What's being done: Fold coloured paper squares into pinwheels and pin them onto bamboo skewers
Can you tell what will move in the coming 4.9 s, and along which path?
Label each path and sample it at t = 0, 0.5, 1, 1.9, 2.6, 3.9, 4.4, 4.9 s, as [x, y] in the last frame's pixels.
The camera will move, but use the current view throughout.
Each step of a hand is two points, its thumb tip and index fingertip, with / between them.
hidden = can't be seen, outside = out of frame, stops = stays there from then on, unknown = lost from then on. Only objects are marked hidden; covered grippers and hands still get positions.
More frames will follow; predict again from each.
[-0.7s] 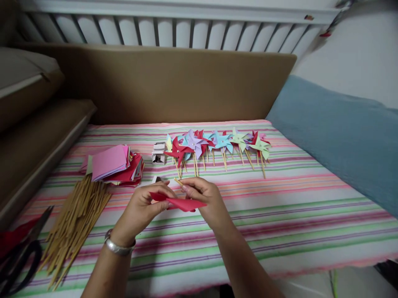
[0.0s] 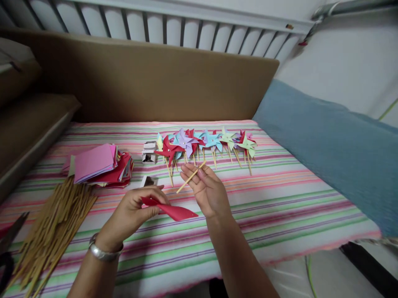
red paper pinwheel: [171, 210] [172, 213] [170, 208] [167, 204] [167, 202] [158, 197] [159, 195] [158, 192]
bamboo skewer: [191, 177] [175, 178] [159, 192] [159, 190] [158, 190] [167, 184] [179, 185] hidden
left hand: [166, 205]/[166, 207] [166, 206]/[168, 206] [161, 201]/[164, 198] [160, 197]/[163, 195] [160, 197]/[163, 196] [155, 195]/[156, 195] unknown
right hand: [198, 168]/[200, 166] [178, 180]/[178, 180] [167, 193]/[167, 192] [165, 190]/[165, 191] [167, 192]/[164, 193] [171, 193]/[161, 190] stops

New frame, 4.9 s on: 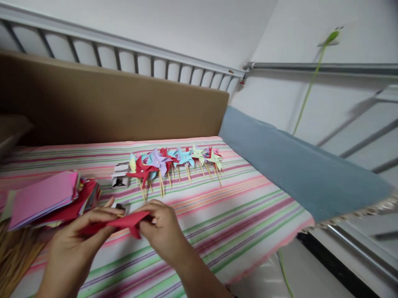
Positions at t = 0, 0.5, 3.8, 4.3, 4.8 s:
red paper pinwheel: [124, 222] [121, 204] [196, 162] stops
left hand: [117, 221]/[113, 219] [116, 211]/[106, 195] unknown
right hand: [141, 220]/[128, 218] [147, 214]/[145, 217] [42, 245]/[27, 241] [28, 224]/[27, 209] [49, 186]/[44, 189]

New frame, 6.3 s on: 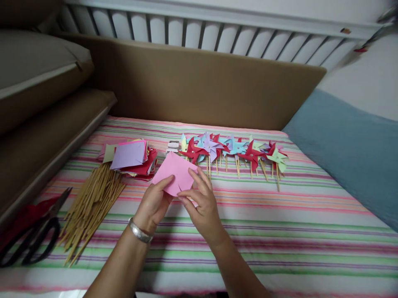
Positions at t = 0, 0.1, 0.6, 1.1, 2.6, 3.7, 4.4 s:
pink paper square: [175, 174] [176, 174] [188, 183] [190, 182] [181, 185] [184, 185] [183, 188]
left hand: [176, 175]/[177, 167] [177, 176]/[177, 167] [190, 184]/[190, 183] [196, 188]/[195, 181] [182, 183]/[180, 182] [188, 190]/[186, 189] [188, 191]/[185, 193]
right hand: [183, 195]/[179, 197] [184, 194]/[181, 195] [193, 187]/[191, 189] [195, 187]/[193, 189] [198, 185]/[201, 171] [188, 191]/[189, 193] [189, 193]/[189, 192]

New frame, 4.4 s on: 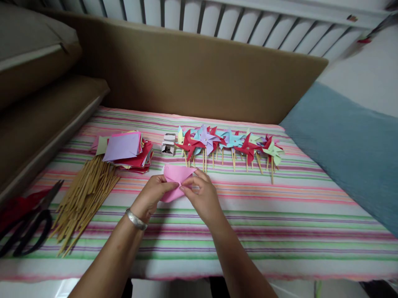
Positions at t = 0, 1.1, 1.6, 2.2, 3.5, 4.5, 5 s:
pink paper square: [177, 180] [197, 184] [192, 183] [192, 188] [189, 184] stops
left hand: [182, 183]/[180, 185] [190, 190]/[191, 181] [193, 186]/[194, 182] [181, 179]/[184, 180] [187, 185]/[184, 187] [187, 185]/[183, 188] [189, 185]/[185, 182]
right hand: [184, 185]/[184, 184] [199, 180]/[199, 170] [195, 181]/[195, 170] [195, 190]/[191, 176] [192, 184]/[191, 175] stops

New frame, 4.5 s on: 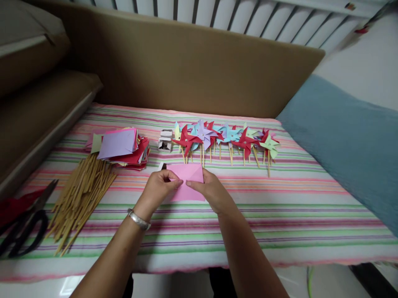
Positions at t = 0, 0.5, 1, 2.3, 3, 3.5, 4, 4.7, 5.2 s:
pink paper square: [186, 180] [186, 181] [188, 177] [178, 175] [179, 174] [181, 177] [182, 176] [160, 167] [174, 172]
left hand: [184, 181]/[180, 183] [186, 180]/[182, 178] [186, 178]/[186, 176] [178, 171]/[175, 173] [185, 176]/[181, 169] [184, 177]/[181, 171] [184, 175]/[183, 174] [162, 166]/[160, 162] [177, 174]/[175, 174]
right hand: [187, 181]/[186, 173] [187, 180]/[187, 171] [188, 174]/[189, 166] [183, 175]/[182, 177] [185, 174]/[185, 176] [185, 176]/[185, 173] [186, 175]/[184, 171] [178, 183]/[169, 181] [180, 179]/[177, 180]

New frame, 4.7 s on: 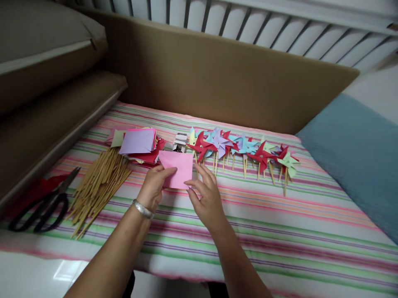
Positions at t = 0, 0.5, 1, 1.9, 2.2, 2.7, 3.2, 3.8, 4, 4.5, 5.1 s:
pink paper square: [177, 169] [190, 175] [191, 180] [199, 193] [200, 196] [202, 193] [204, 183] [180, 171] [181, 172] [190, 179] [190, 181]
left hand: [180, 168]/[177, 164] [193, 179]/[190, 178] [194, 184]/[193, 183] [197, 195]/[195, 198] [196, 197]/[194, 201] [200, 195]/[195, 193] [206, 185]/[205, 185] [181, 170]/[176, 170] [183, 171]/[179, 170] [195, 181]/[192, 180] [197, 182]/[195, 183]
right hand: [192, 188]/[184, 184] [195, 184]/[192, 185] [195, 184]/[193, 186] [200, 193]/[200, 170] [200, 194]/[200, 171] [200, 192]/[200, 171] [208, 180]/[210, 166] [197, 190]/[190, 175] [195, 187]/[189, 185] [196, 182]/[194, 184] [197, 182]/[196, 184]

